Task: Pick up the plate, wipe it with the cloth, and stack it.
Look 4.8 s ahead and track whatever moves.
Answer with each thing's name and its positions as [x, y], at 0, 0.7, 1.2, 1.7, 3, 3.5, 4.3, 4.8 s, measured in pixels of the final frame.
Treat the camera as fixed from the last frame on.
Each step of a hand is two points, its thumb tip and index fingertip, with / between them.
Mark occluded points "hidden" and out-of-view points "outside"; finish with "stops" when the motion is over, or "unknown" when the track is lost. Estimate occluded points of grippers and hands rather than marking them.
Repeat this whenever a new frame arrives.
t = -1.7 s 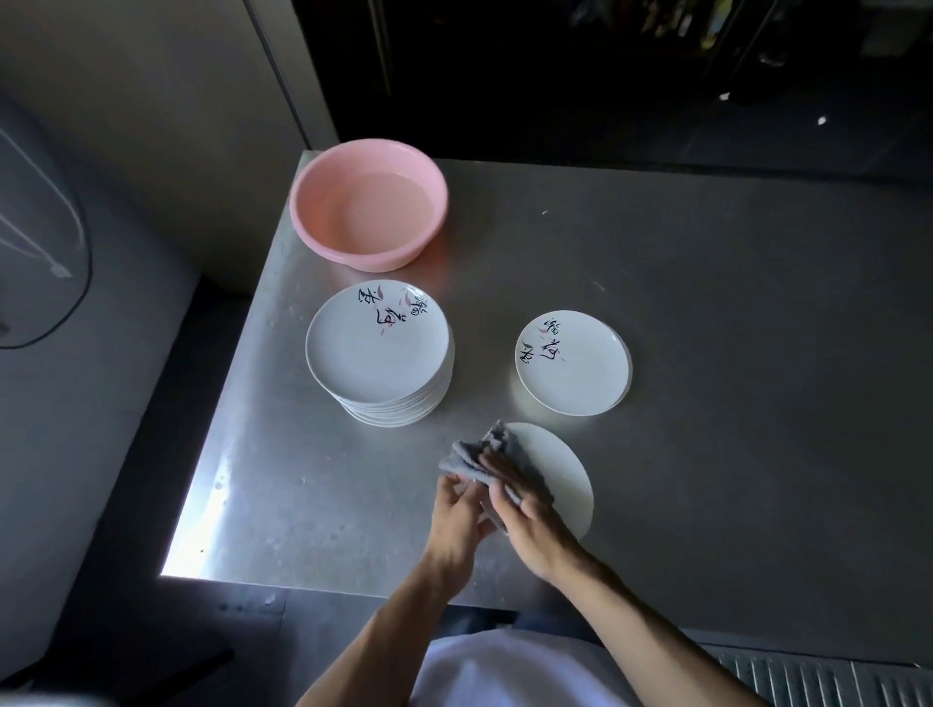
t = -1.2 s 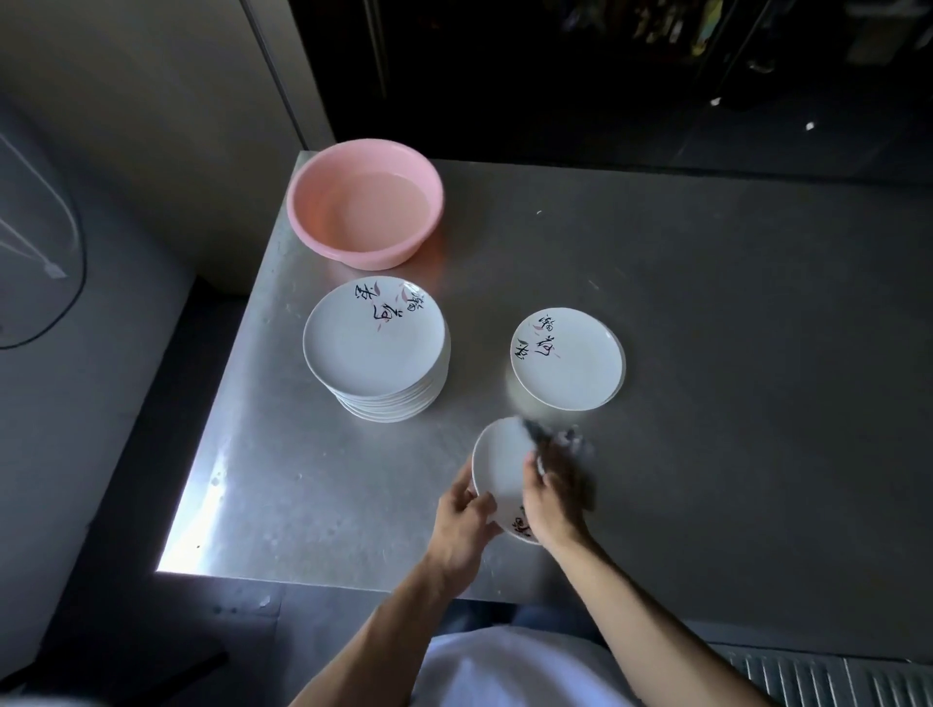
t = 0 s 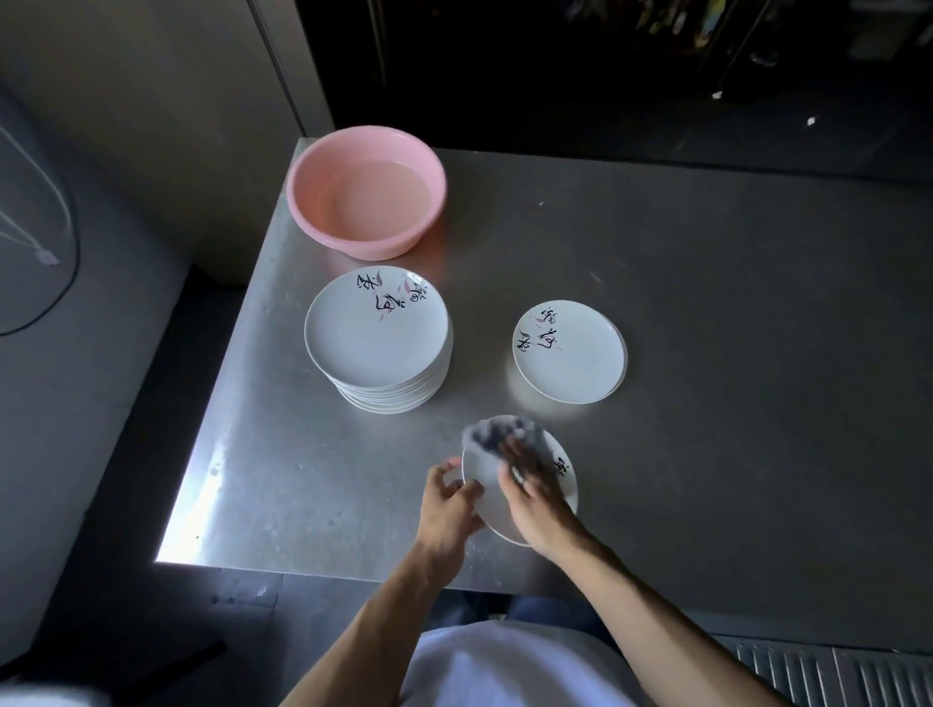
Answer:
grey cloth: [507, 436] [483, 434] [529, 422] [598, 410] [555, 426] [532, 424] [562, 423] [543, 409]
white plate with calligraphy: [519, 480] [530, 476] [522, 455] [521, 452] [525, 475] [501, 471] [509, 455] [519, 465]
left hand: [481, 487]/[474, 467] [491, 482]/[478, 481] [481, 440]/[524, 431] [462, 449]/[486, 450] [496, 454]/[512, 444] [469, 462]/[473, 456] [486, 464]/[483, 455] [489, 459]/[505, 453]
right hand: [501, 463]/[496, 437] [486, 454]/[488, 419] [501, 440]/[508, 422] [594, 409]/[577, 419] [542, 425]/[536, 397] [527, 426]/[507, 401] [548, 424]/[544, 411] [533, 410]/[529, 384]

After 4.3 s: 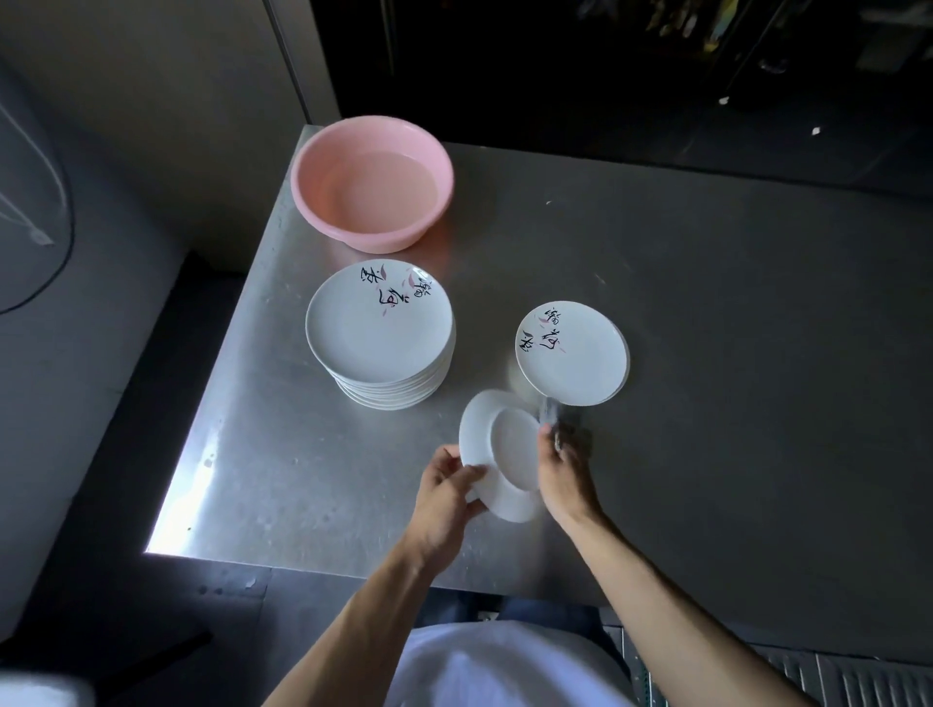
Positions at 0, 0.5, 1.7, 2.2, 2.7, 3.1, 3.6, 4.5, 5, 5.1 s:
grey cloth: [563, 424] [544, 410] [523, 426] [516, 426] [539, 415] [519, 437] [577, 416] [585, 419] [612, 459] [619, 456]
white plate with calligraphy: [509, 455] [518, 466] [513, 479] [512, 484] [513, 463] [500, 473] [514, 450] [545, 399] [570, 345] [572, 344]
left hand: [486, 463]/[482, 455] [489, 459]/[505, 453] [491, 486]/[490, 474] [481, 468]/[494, 473] [492, 476]/[491, 460] [470, 453]/[487, 452] [456, 437]/[439, 423] [492, 391]/[509, 389] [527, 335]/[530, 327] [529, 336]/[534, 325]
right hand: [549, 425]/[544, 411] [534, 411]/[531, 384] [520, 449]/[518, 419] [515, 444]/[508, 413] [531, 425]/[528, 394] [512, 459]/[512, 418] [552, 410]/[547, 426] [571, 445]/[559, 425] [635, 444]/[634, 473] [641, 438]/[646, 472]

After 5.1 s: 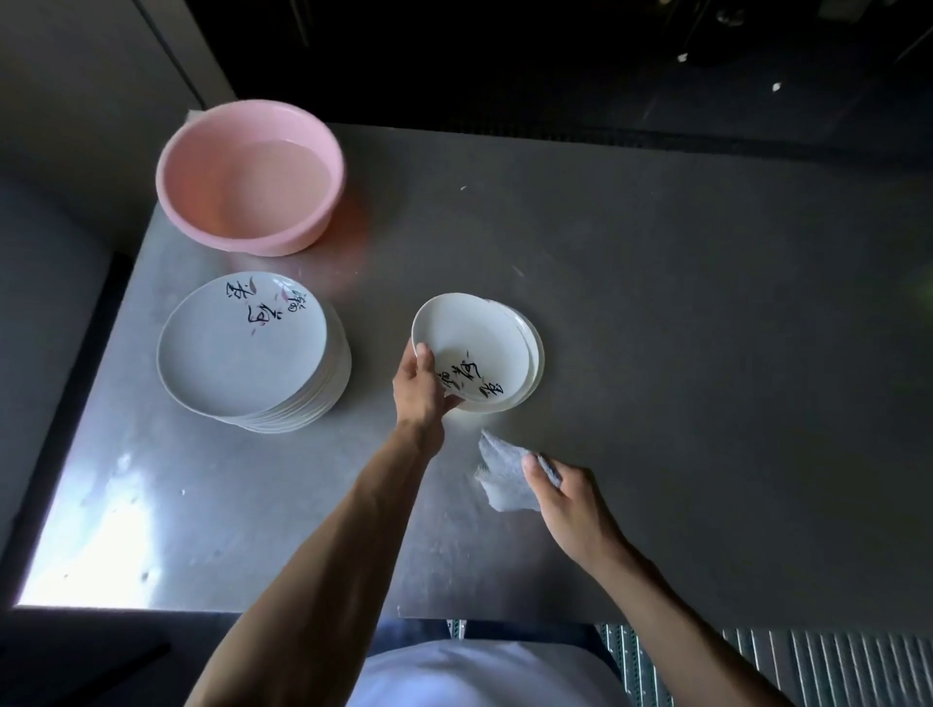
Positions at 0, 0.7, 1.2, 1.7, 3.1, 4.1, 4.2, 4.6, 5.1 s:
grey cloth: [510, 474] [481, 446] [356, 402] [313, 334] [447, 474] [463, 479] [457, 468] [451, 467] [379, 468]
white plate with calligraphy: [242, 344] [242, 344] [242, 344] [243, 347] [444, 508] [422, 497] stops
left hand: [422, 345]/[431, 331] [420, 370]/[428, 385] [294, 345]/[302, 306] [158, 369]/[178, 349] [380, 512]/[387, 472] [362, 513]/[368, 476] [372, 512]/[377, 475] [373, 514]/[380, 480] [362, 498]/[367, 503]
right hand: [530, 455]/[542, 487] [499, 439]/[516, 470] [365, 377]/[362, 354] [314, 345]/[321, 312] [394, 484]/[417, 450] [419, 496]/[431, 461] [420, 458]/[440, 432] [409, 475]/[428, 443] [378, 497]/[377, 460]

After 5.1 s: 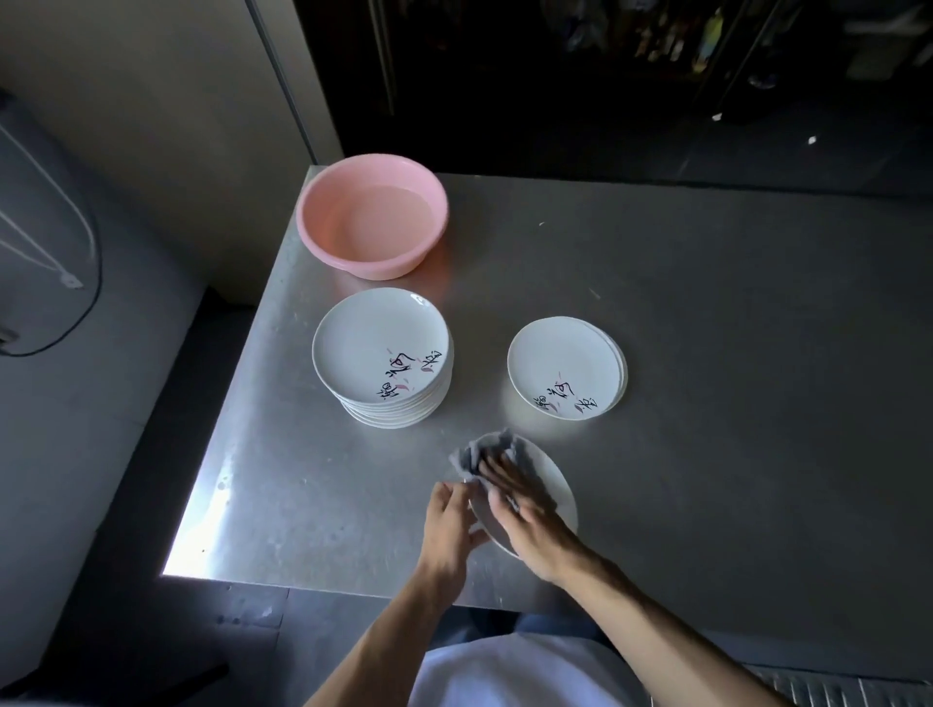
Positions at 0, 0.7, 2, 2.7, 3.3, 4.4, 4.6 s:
grey cloth: [490, 459] [493, 453] [478, 470] [473, 467] [518, 451] [478, 457] [533, 448]
white plate with calligraphy: [522, 496] [515, 502] [524, 503] [520, 498] [513, 499] [513, 497] [502, 481]
left hand: [475, 487]/[477, 492] [477, 495]/[475, 496] [492, 510]/[505, 507] [491, 508]/[502, 499] [473, 504]/[467, 491] [478, 514]/[493, 481] [473, 508]/[477, 463]
right hand: [492, 484]/[485, 453] [484, 472]/[470, 440] [484, 489]/[477, 453] [482, 490]/[472, 456] [500, 471]/[510, 446] [485, 475]/[485, 448] [508, 456]/[528, 437]

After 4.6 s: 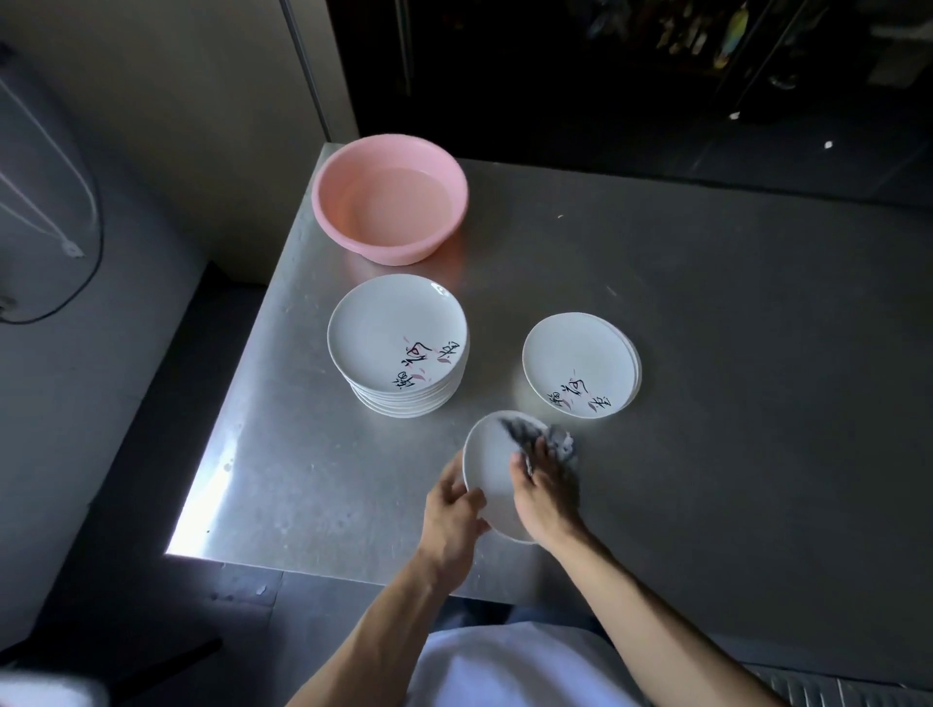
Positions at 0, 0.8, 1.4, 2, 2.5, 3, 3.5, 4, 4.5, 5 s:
grey cloth: [545, 445] [545, 446] [507, 478] [568, 409] [557, 437] [537, 465] [547, 462] [558, 447] [553, 443] [512, 443]
white plate with calligraphy: [516, 477] [510, 472] [516, 475] [541, 459] [514, 491] [515, 493] [517, 494] [525, 495] [521, 483] [515, 502]
left hand: [484, 503]/[489, 457] [481, 505]/[491, 462] [474, 461]/[487, 459] [485, 456]/[490, 445] [462, 474]/[464, 484] [465, 474]/[483, 475] [472, 482]/[486, 467] [481, 483]/[491, 464] [484, 479]/[488, 467] [486, 485]/[498, 472]
right hand: [520, 451]/[539, 433] [518, 456]/[536, 437] [500, 508]/[513, 465] [573, 438]/[565, 391] [547, 444]/[540, 421] [520, 488]/[529, 449] [525, 477]/[533, 446] [537, 441]/[544, 417] [544, 442]/[545, 416] [502, 467]/[498, 435]

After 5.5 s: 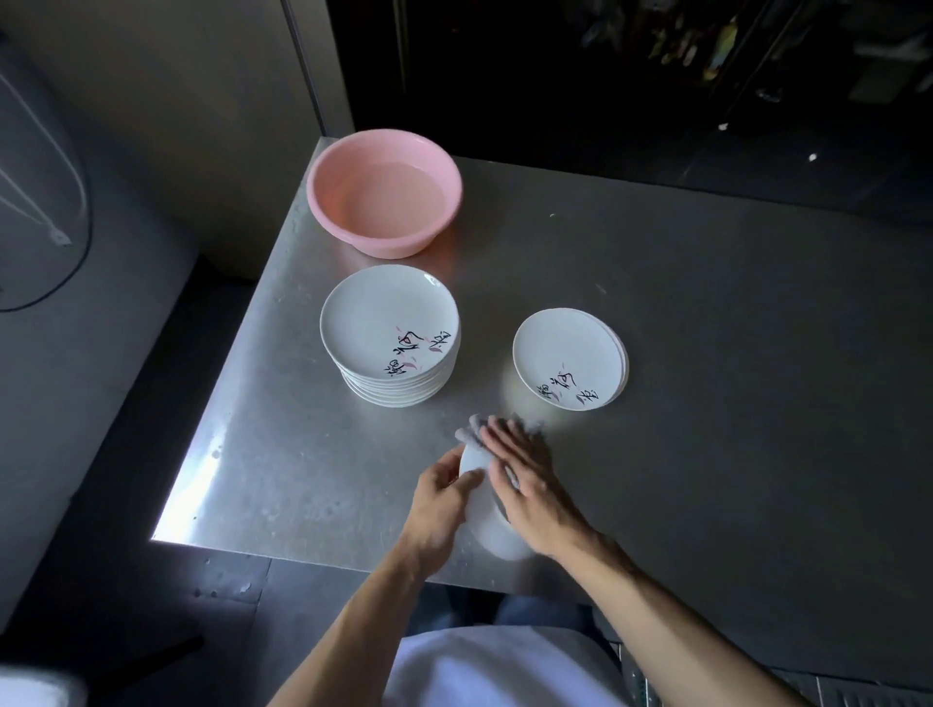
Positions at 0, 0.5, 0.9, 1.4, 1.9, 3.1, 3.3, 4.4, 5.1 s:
grey cloth: [496, 433] [507, 431] [489, 437] [542, 423] [514, 424] [508, 440] [501, 443] [608, 432] [653, 422]
white plate with calligraphy: [506, 491] [503, 484] [500, 486] [498, 457] [493, 480] [496, 458] [500, 452] [556, 371] [572, 349]
left hand: [484, 471]/[493, 451] [484, 473]/[487, 449] [476, 468]/[481, 453] [479, 473]/[470, 454] [480, 466]/[486, 450] [466, 443]/[477, 439] [470, 436]/[457, 416] [505, 368]/[518, 361] [521, 339]/[535, 347]
right hand: [494, 457]/[484, 422] [507, 456]/[500, 420] [481, 461]/[472, 423] [527, 428]/[524, 403] [505, 436]/[505, 406] [502, 470]/[508, 432] [507, 474]/[512, 430] [620, 446]/[606, 434] [670, 413]/[659, 419]

